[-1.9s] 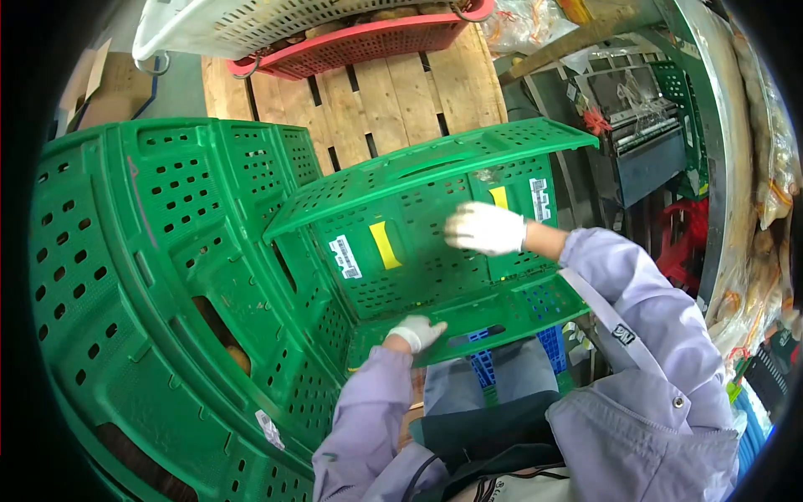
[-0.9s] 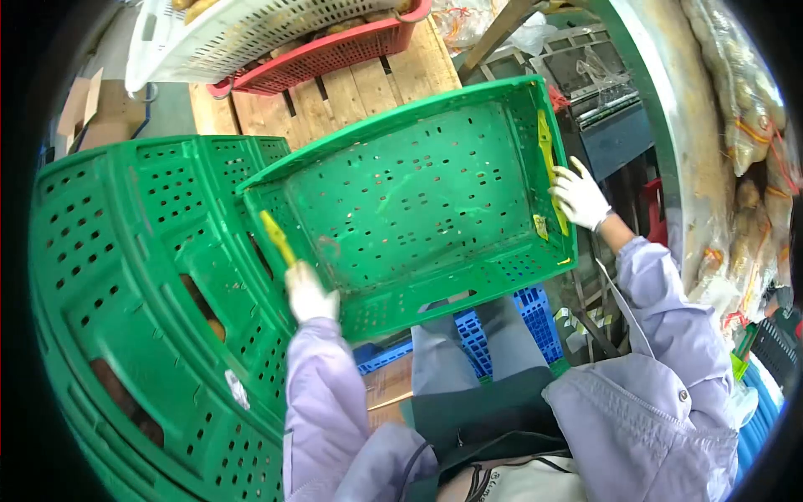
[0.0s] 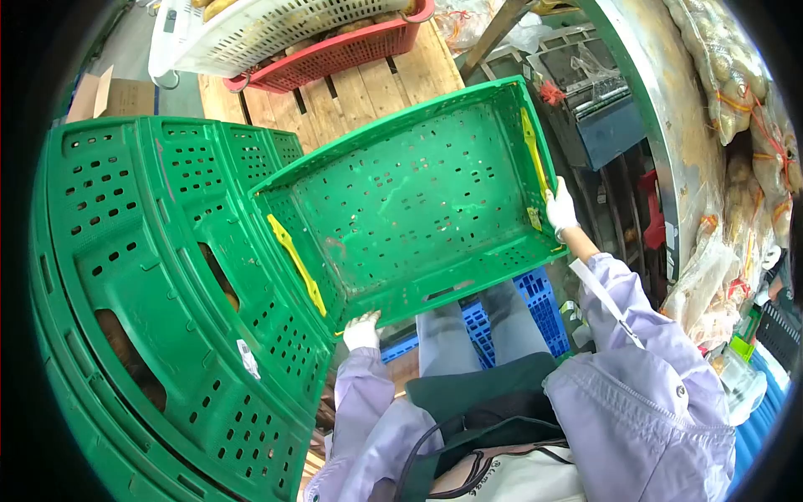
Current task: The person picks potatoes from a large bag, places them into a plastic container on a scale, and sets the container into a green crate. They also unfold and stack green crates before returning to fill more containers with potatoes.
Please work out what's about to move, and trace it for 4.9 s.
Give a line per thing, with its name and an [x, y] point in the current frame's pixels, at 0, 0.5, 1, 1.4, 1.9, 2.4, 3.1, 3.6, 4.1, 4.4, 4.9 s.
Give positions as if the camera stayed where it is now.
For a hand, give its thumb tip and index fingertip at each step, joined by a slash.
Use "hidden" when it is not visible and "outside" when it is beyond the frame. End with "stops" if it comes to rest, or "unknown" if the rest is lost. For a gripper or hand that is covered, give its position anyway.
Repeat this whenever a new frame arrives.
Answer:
green folding crate: [401, 201] [411, 201] [440, 182] stops
clear plastic container filled with potatoes: hidden hidden [708, 378] [708, 378] [708, 378] [709, 380] [724, 350] [358, 236] [350, 231] hidden hidden
left hand: [381, 330]/[378, 313] [381, 330]/[374, 310] [477, 304]/[473, 278] [485, 294]/[477, 274] [489, 244]/[476, 229] [634, 231]/[627, 220] [700, 351]/[696, 308] [345, 235]/[353, 234] [414, 220]/[413, 214] [506, 230]/[498, 225] [543, 301]/[535, 290]
right hand: [547, 190]/[551, 177] [558, 254]/[582, 223] [563, 368]/[574, 363] [557, 375]/[561, 374] [650, 391]/[648, 386] [701, 399]/[687, 400] [732, 353]/[734, 317] [635, 332]/[631, 318] [655, 377]/[651, 368] [685, 413]/[685, 406] [720, 412]/[720, 413]

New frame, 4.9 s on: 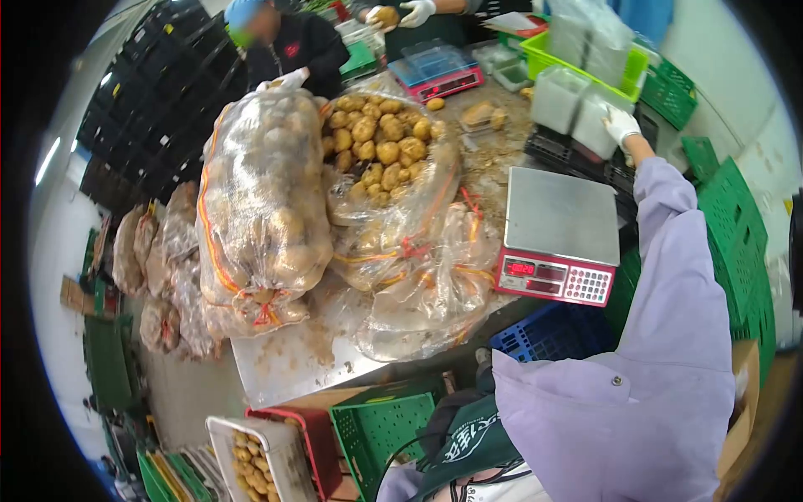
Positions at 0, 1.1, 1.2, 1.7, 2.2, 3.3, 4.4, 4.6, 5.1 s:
small yellow potato: hidden hidden hidden hidden hidden hidden [386, 252] [383, 259] [406, 270]
left hand: [407, 465]/[406, 462] [397, 467]/[401, 466] [374, 458]/[378, 457] [402, 339]/[393, 327] [416, 322]/[410, 317] [413, 320]/[408, 320] [350, 264]/[381, 237] [359, 267]/[371, 254] [381, 273]/[399, 261]
right hand: [606, 119]/[610, 109] [571, 240]/[574, 225] [558, 239]/[563, 216] [448, 288]/[454, 249] [390, 158]/[390, 153] [364, 180]/[374, 158] [389, 251]/[371, 218] [383, 260]/[378, 228] [418, 241]/[404, 243]

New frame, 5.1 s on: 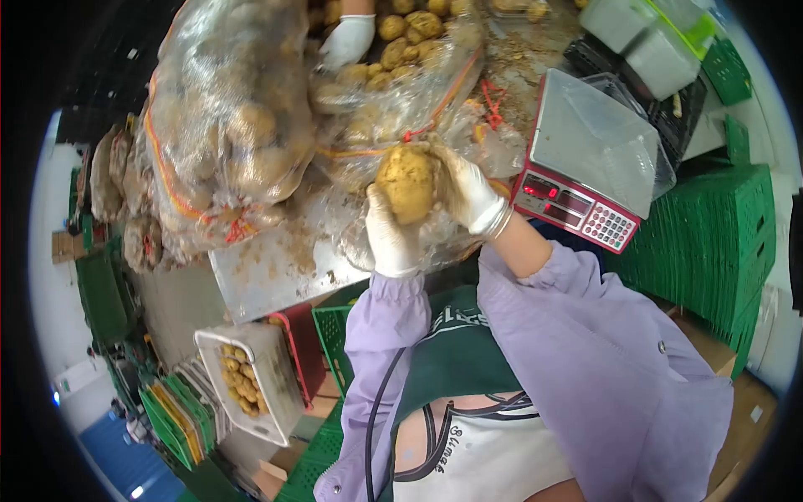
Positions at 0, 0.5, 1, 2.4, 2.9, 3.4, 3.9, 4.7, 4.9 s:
small yellow potato: [408, 182] [645, 148] [626, 155] stops
large knobby potato: hidden hidden hidden hidden [411, 34] [327, 194] [301, 308] [276, 377] [267, 396]
left hand: [374, 190]/[399, 170] [456, 201]/[454, 180] [439, 202]/[434, 188] [372, 195]/[368, 183] [353, 236]/[352, 227] [376, 223]/[273, 194] [267, 341]/[284, 275] [266, 405]/[262, 362] [257, 420]/[249, 387]
right hand: [429, 146]/[409, 145] [626, 156]/[653, 133] [484, 93]/[491, 62] [420, 26]/[423, 12] [395, 20]/[411, 5] [310, 90]/[311, 124] [331, 234]/[332, 238] [371, 247]/[368, 253] [373, 241]/[371, 245]

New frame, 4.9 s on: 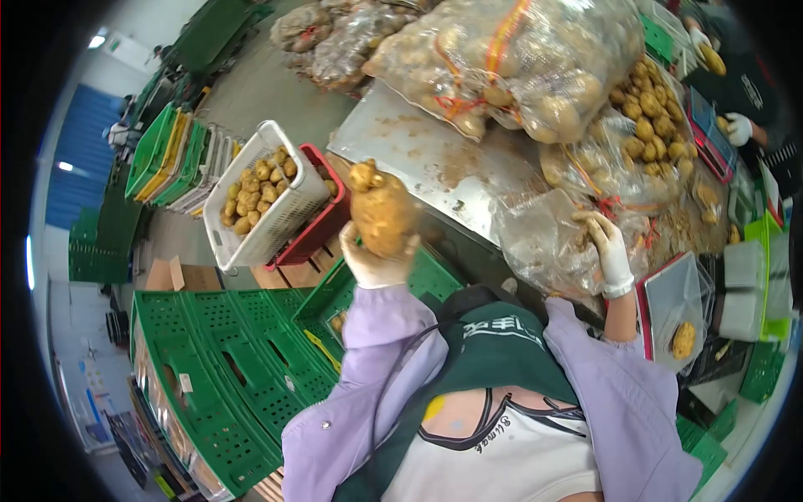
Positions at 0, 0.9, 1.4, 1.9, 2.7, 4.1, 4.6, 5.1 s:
large oval potato: hidden hidden hidden hidden [659, 148] [667, 170] [639, 212] [634, 200]
open plastic bag of potatoes: [627, 141] [627, 141] [641, 147] [637, 146] [647, 145] [662, 165] stops
dark thin strip of debris: hidden hidden hidden hidden hidden [661, 169] [640, 223] [643, 240]
left hand: [344, 215]/[370, 187] [477, 229]/[486, 232] [506, 237]/[509, 238] [585, 176]/[582, 192] [578, 183]/[571, 200] [621, 164]/[634, 176] [598, 193]/[624, 198] [586, 195]/[604, 174]
right hand: [590, 222]/[577, 222] [606, 225]/[604, 222] [603, 199]/[612, 197] [611, 201]/[599, 212] [631, 211]/[627, 217] [654, 196]/[673, 154] [660, 218]/[658, 201] [659, 257]/[659, 249]

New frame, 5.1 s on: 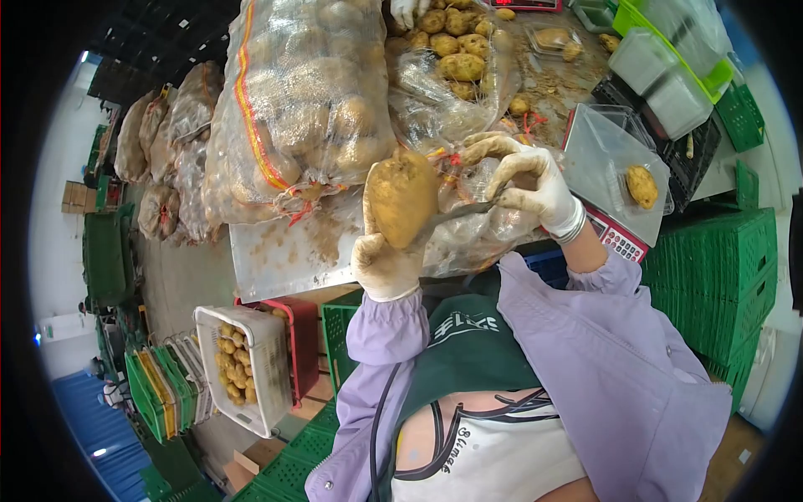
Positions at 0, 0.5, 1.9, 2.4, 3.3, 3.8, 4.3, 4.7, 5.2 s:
large oval potato: [401, 197] [401, 208] [492, 256] [475, 241] [383, 236] [400, 285] [436, 270] [489, 254] [475, 270]
left hand: [364, 234]/[379, 178] [411, 237]/[371, 182] [464, 270]/[474, 209] [461, 249]/[461, 200] [402, 247]/[372, 215] [434, 304]/[375, 232] [468, 286]/[399, 235] [488, 293]/[439, 219] [492, 281]/[440, 227]
right hand: [496, 206]/[488, 197] [486, 146]/[495, 124] [520, 237]/[454, 219] [489, 187]/[460, 197] [458, 220]/[462, 219] [430, 262]/[396, 227] [475, 201]/[457, 185] [520, 221]/[465, 221] [501, 216]/[497, 208]

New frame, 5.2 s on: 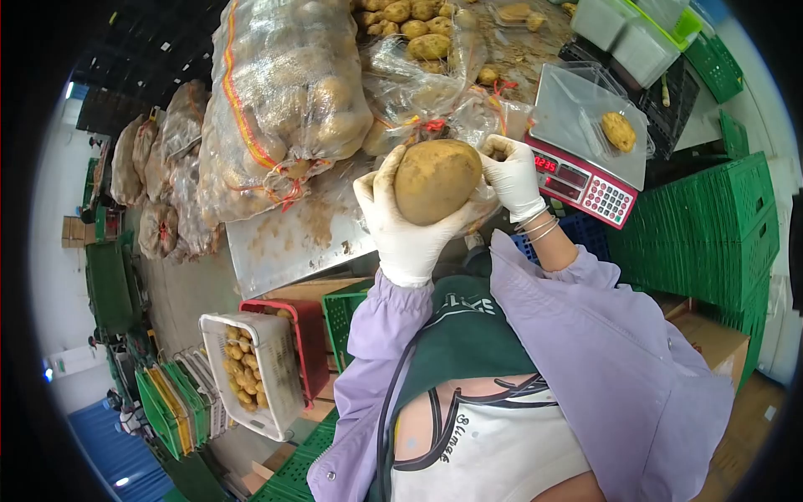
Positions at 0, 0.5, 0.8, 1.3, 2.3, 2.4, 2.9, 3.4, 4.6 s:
small yellow potato: [617, 132] [617, 132] [617, 132] [608, 130] [641, 117] stops
large oval potato: [437, 181] [483, 194] [469, 173] [594, 105] [603, 119] stops
left hand: [462, 203]/[401, 150] [501, 213]/[463, 166] [463, 169]/[462, 166] [594, 100]/[588, 111] [460, 165]/[459, 140] [467, 163]/[467, 142] [574, 118]/[571, 134] [575, 138]/[561, 103] [555, 119]/[543, 102]
right hand: [468, 152]/[465, 148] [479, 155]/[466, 153] [557, 158]/[563, 144] [600, 140]/[626, 128] [651, 156]/[657, 144] [659, 159]/[665, 147] [666, 93]/[640, 85] [641, 144]/[637, 132] [631, 147]/[628, 138]

